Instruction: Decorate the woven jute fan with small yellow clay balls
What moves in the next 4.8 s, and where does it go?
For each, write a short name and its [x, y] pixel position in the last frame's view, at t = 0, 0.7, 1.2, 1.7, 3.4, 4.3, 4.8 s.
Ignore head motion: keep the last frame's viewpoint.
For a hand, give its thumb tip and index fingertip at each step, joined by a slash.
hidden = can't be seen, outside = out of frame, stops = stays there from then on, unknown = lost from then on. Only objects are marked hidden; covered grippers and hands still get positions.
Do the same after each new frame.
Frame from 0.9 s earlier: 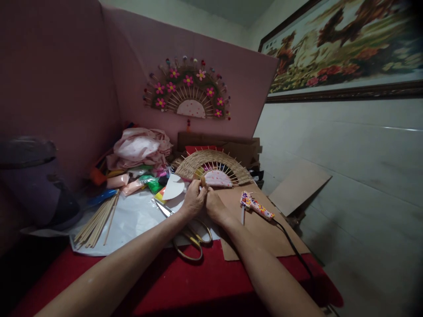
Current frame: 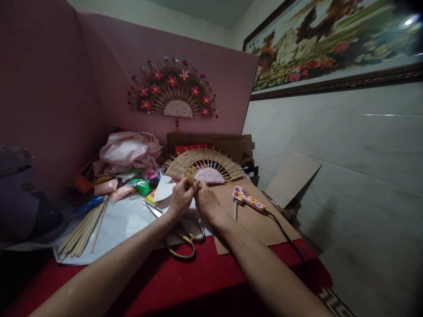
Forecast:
left hand: [199, 182]/[197, 185] [198, 182]/[194, 189] [194, 182]/[191, 182] [194, 182]/[192, 183] [192, 178]/[190, 179] [196, 190]/[196, 188] [196, 191]/[196, 190]
right hand: [197, 188]/[192, 186] [193, 195]/[184, 194] [194, 196]/[187, 197] [194, 197]/[188, 199] [203, 178]/[199, 181] [195, 185]/[193, 185] [197, 187]/[194, 187]

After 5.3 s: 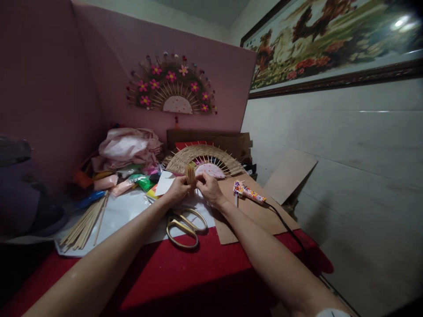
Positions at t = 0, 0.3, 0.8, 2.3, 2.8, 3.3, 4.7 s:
bundle of short bamboo sticks: [191, 176] [191, 176] [191, 175] [204, 174] [201, 175] [196, 185] [195, 185]
left hand: [197, 186]/[196, 184] [198, 184]/[196, 185] [198, 184]/[197, 184] [197, 188]/[195, 190] [189, 189]/[190, 188] [188, 189]/[189, 190] [188, 188]/[193, 184]
right hand: [197, 181]/[195, 182] [197, 182]/[195, 182] [195, 179]/[196, 182] [198, 176]/[197, 182] [212, 169]/[205, 170] [199, 191]/[195, 188] [208, 187]/[204, 187]

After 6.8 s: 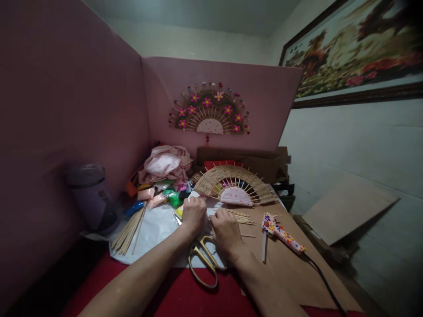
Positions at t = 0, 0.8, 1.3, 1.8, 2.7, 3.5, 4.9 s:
white semicircular card: [194, 195] [204, 202] [193, 190] [149, 187] [146, 190] [157, 187] [170, 190]
left hand: [200, 205]/[200, 205] [215, 213]/[215, 215] [191, 196]/[193, 196] [154, 190]/[150, 192] [145, 196]/[141, 196] [159, 192]/[153, 196] [167, 197]/[169, 195]
right hand: [213, 224]/[211, 223] [218, 213]/[213, 203] [218, 211]/[216, 205] [217, 213]/[215, 212] [215, 215]/[215, 216] stops

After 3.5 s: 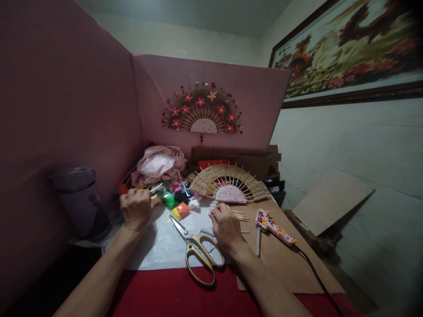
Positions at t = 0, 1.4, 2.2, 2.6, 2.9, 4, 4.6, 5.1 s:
white semicircular card: [152, 188] [165, 190] [166, 192] [166, 191] [158, 187] [136, 192] [132, 193] [132, 193]
left hand: [154, 193]/[148, 197] [163, 198]/[165, 196] [165, 199]/[166, 198] [165, 199]/[166, 202] [162, 197]/[162, 195] [148, 205]/[144, 200] unknown

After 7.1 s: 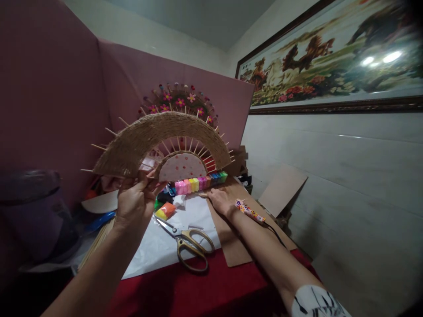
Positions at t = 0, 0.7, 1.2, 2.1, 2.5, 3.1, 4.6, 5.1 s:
bundle of short bamboo sticks: [206, 195] [215, 204] stops
woven jute fan: [169, 147] [165, 157] [164, 160] [158, 163] [159, 163] [159, 157] [200, 160] [204, 171]
gold-handled scissors: [184, 240] [182, 240] [185, 240] [225, 205] [224, 192] [222, 189] hidden hidden
long pack of multicolored clay: [197, 184] [197, 184] [197, 184] [197, 184] [197, 184] [197, 184] [183, 226] [177, 219]
left hand: [150, 174]/[142, 172] [147, 183]/[138, 183] [145, 185]/[136, 184] [140, 185]/[134, 187] [140, 184]/[136, 187] [135, 182]/[133, 184] [172, 188]/[168, 182] [179, 189]/[177, 186]
right hand: [211, 196]/[209, 197] [192, 247]/[196, 235] [203, 255]/[198, 242] [230, 209]/[230, 204] [237, 196]/[232, 189] [228, 186]/[225, 186] [180, 224]/[177, 221] unknown

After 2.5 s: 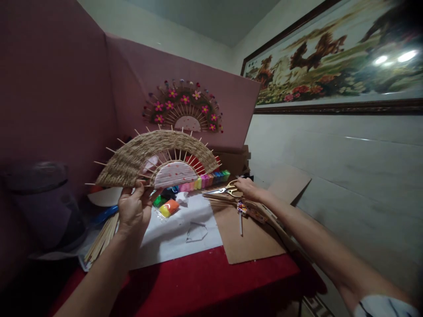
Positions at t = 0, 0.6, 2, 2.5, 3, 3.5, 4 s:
woven jute fan: [165, 158] [163, 155] [208, 156] [210, 168] [191, 165] [181, 168] [178, 199]
gold-handled scissors: [226, 190] [224, 187] hidden hidden [235, 193] stops
long pack of multicolored clay: [202, 182] [202, 182] [186, 222] [180, 215] [175, 209] [177, 206] [177, 198]
left hand: [145, 179]/[141, 182] [141, 177]/[138, 178] [177, 183]/[173, 178] [184, 185]/[181, 182] [172, 188]/[166, 186] [161, 190]/[155, 192] [151, 223]/[150, 221]
right hand: [239, 194]/[235, 188] [231, 185]/[228, 184] [183, 220]/[180, 217] unknown

